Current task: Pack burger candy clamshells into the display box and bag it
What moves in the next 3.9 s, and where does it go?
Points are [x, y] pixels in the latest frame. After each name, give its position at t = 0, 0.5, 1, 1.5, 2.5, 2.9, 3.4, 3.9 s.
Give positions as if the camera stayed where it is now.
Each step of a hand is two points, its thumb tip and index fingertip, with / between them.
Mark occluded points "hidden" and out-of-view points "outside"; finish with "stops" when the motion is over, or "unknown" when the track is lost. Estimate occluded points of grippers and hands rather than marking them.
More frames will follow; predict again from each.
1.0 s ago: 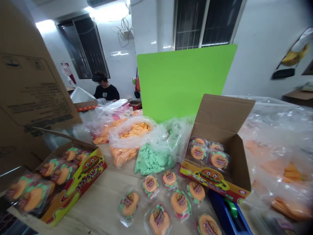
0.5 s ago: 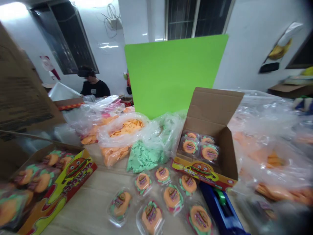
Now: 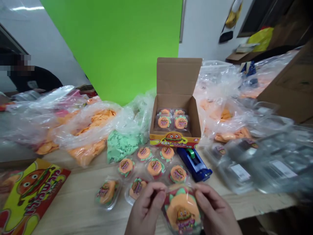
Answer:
burger candy clamshell: [183, 211] [173, 190] [167, 195] [155, 179] [162, 182] [166, 173] [165, 127] [163, 131]
burger candy clamshell: [178, 174] [178, 174] [178, 174] [178, 174] [178, 174] [178, 174] [177, 173] [176, 182]
right hand: [196, 193]/[190, 191] [203, 175]/[197, 165] [204, 168]/[203, 172] [208, 178]/[210, 186] [175, 210]/[174, 221] [201, 186]/[200, 183] [177, 176]/[179, 166] [173, 185]/[179, 176]

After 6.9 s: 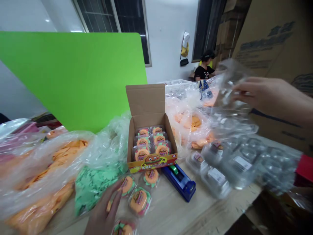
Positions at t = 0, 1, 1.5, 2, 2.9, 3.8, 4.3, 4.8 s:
burger candy clamshell: [123, 229] [123, 229] [123, 229] [123, 229] [123, 229] outside [99, 225] [140, 122]
burger candy clamshell: [140, 200] [140, 200] [140, 200] [140, 200] [140, 200] [139, 206] [148, 224] [156, 115]
clear plastic divider sheet: hidden [152, 137] [153, 137] [152, 139] [151, 141] [151, 144] stops
left hand: [120, 196]/[123, 185] [137, 153]/[137, 152] [144, 133]/[141, 128] [147, 124]/[144, 125] [146, 141]/[145, 138] outside [106, 228]/[103, 204] [142, 124]/[140, 119]

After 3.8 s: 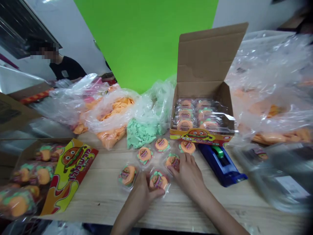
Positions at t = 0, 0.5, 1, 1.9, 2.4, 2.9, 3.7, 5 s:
burger candy clamshell: [158, 181] [146, 162] [190, 86] [187, 92] stops
burger candy clamshell: [173, 163] [180, 179] [224, 76] [209, 92] stops
burger candy clamshell: [127, 175] [127, 175] [127, 175] [127, 175] [123, 174] [147, 146] [187, 101] [187, 101]
burger candy clamshell: [144, 155] [144, 155] [144, 155] [144, 155] [149, 166] [170, 170] [212, 102] [212, 102]
burger candy clamshell: [187, 146] [187, 146] [187, 146] [187, 146] [187, 146] [187, 146] [187, 146] [184, 161]
left hand: [160, 188]/[153, 177] [152, 167]/[148, 150] [192, 90]/[190, 83] [123, 134]/[119, 130] [123, 178]/[117, 175] unknown
right hand: [172, 165]/[178, 160] [184, 193]/[185, 173] [222, 86]/[224, 74] [178, 139]/[168, 137] [146, 176]/[144, 162] [172, 192]/[158, 151] [220, 100]/[216, 89] [184, 164]/[188, 159]

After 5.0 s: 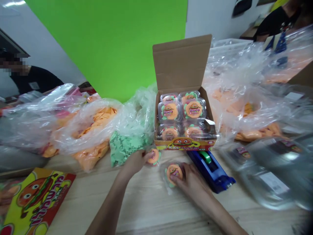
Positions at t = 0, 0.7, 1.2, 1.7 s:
burger candy clamshell: [154, 156] [153, 156] [170, 122] [169, 125]
burger candy clamshell: [174, 174] [189, 183] [199, 118] [197, 124]
left hand: [153, 154]/[146, 161] [142, 162]/[137, 136] [169, 120]/[176, 106] [163, 109]/[165, 104]
right hand: [174, 177]/[178, 169] [202, 189]/[194, 163] [207, 122]/[209, 104] [210, 129]/[209, 119]

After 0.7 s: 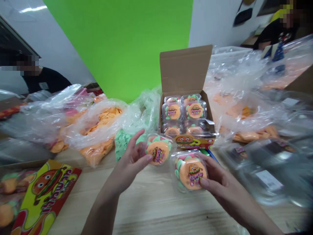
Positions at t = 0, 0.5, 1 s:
burger candy clamshell: [158, 151] [173, 120] [173, 124]
burger candy clamshell: [191, 172] [200, 117] [198, 123]
left hand: [150, 153]/[144, 131] [174, 118]/[179, 106] [168, 108]/[169, 104]
right hand: [202, 177]/[195, 156] [207, 120]/[210, 105] [210, 128]/[209, 119]

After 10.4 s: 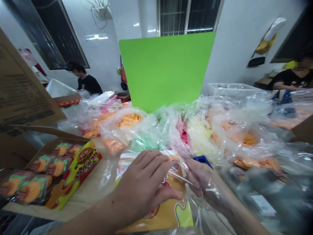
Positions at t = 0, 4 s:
burger candy display box: [154, 193] [155, 167]
clear plastic bag: [159, 186] [144, 147]
left hand: [180, 191]/[173, 164] [137, 155]/[142, 157]
right hand: [187, 158]/[189, 176] [168, 147]/[167, 150]

